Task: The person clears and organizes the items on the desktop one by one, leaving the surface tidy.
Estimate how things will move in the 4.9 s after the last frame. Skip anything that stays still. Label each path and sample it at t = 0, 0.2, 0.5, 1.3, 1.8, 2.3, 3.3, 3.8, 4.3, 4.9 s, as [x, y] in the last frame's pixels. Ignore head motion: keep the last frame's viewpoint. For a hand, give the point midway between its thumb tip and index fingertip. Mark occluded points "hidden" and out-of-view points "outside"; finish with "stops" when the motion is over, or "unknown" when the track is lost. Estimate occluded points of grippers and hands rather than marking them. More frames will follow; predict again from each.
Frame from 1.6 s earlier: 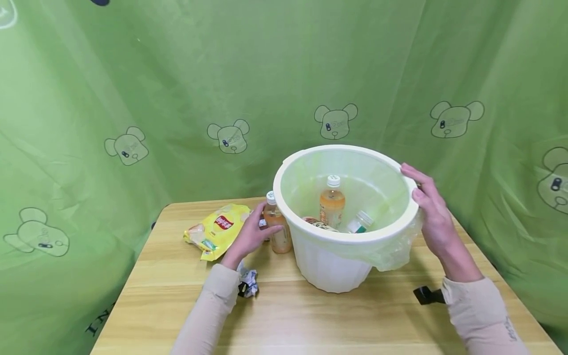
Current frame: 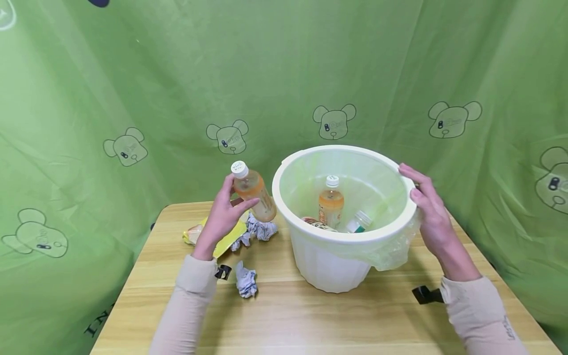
plastic bottle with orange label and white cap: [255, 194] [254, 191] [250, 187] [242, 173] [238, 163] [238, 154] [258, 152] [269, 152] [282, 157] [290, 163]
left hand: [267, 186] [265, 184] [262, 180] [254, 167] [249, 158] [249, 150] [268, 149] [278, 150] [290, 155] [300, 161]

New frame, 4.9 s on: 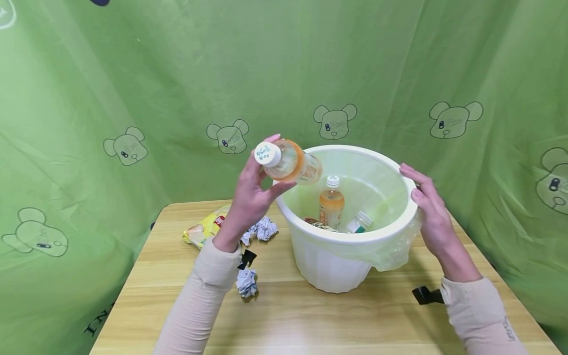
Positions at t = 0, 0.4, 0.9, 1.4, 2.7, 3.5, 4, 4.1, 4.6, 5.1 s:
plastic bottle with orange label and white cap: [291, 163] [296, 169] [302, 180] [304, 184] [307, 205] [318, 214] stops
left hand: [301, 160] [305, 165] [311, 172] [315, 175] [320, 184] [320, 195] [319, 199] [319, 199] [313, 190] [281, 188]

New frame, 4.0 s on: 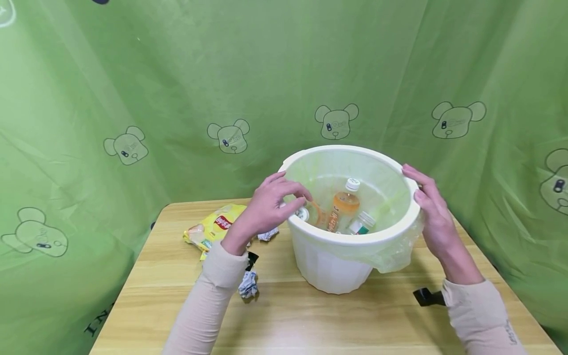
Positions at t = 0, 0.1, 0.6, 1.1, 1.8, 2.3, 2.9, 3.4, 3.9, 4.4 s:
left hand: [320, 200] [321, 199] [315, 191] [282, 189] [267, 239] [268, 259] [269, 275] [267, 277] stops

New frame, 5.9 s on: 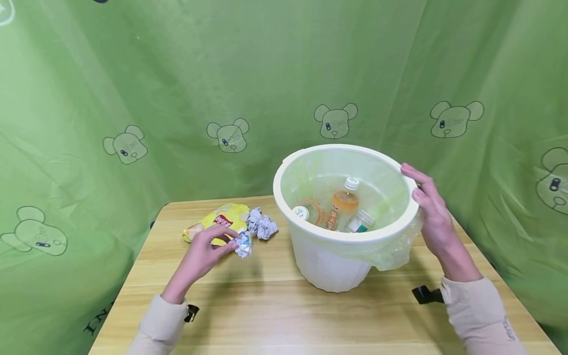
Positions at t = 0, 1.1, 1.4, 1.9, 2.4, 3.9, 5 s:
crumpled paper ball with blue print: [242, 244] [253, 192] [263, 182] [278, 172] [296, 169] [324, 191] [324, 191]
left hand: [254, 241] [260, 193] [269, 183] [284, 174] [302, 169] [319, 167] [279, 204]

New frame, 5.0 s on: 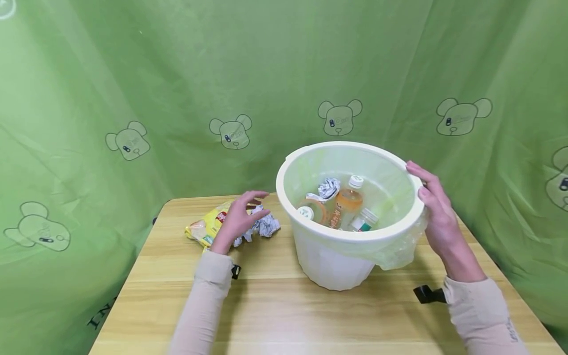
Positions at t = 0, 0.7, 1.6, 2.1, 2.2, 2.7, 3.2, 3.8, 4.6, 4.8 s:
crumpled white paper ball: [268, 226] [267, 225] [266, 224] [262, 213] [262, 211] [256, 200] [251, 182] [254, 167] [272, 161] [281, 160]
left hand: [282, 202] [284, 225] [282, 223] [279, 212] [278, 210] [270, 197] [263, 182] [265, 167] [281, 162] [290, 162]

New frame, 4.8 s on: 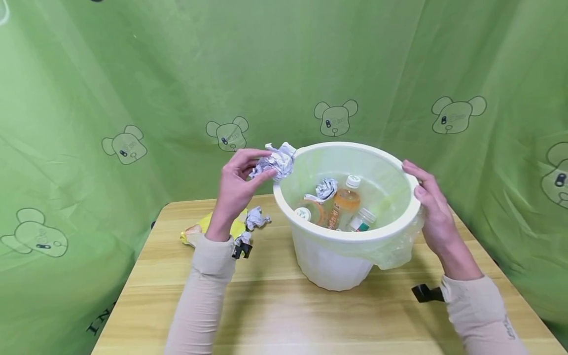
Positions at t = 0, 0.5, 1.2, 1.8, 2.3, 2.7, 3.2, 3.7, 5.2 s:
crumpled white paper ball: [277, 162] [298, 163] [320, 169] [343, 228] stops
left hand: [286, 163] [306, 165] [328, 168] [330, 169] [316, 164] [283, 160] [269, 185] [273, 207] [277, 219]

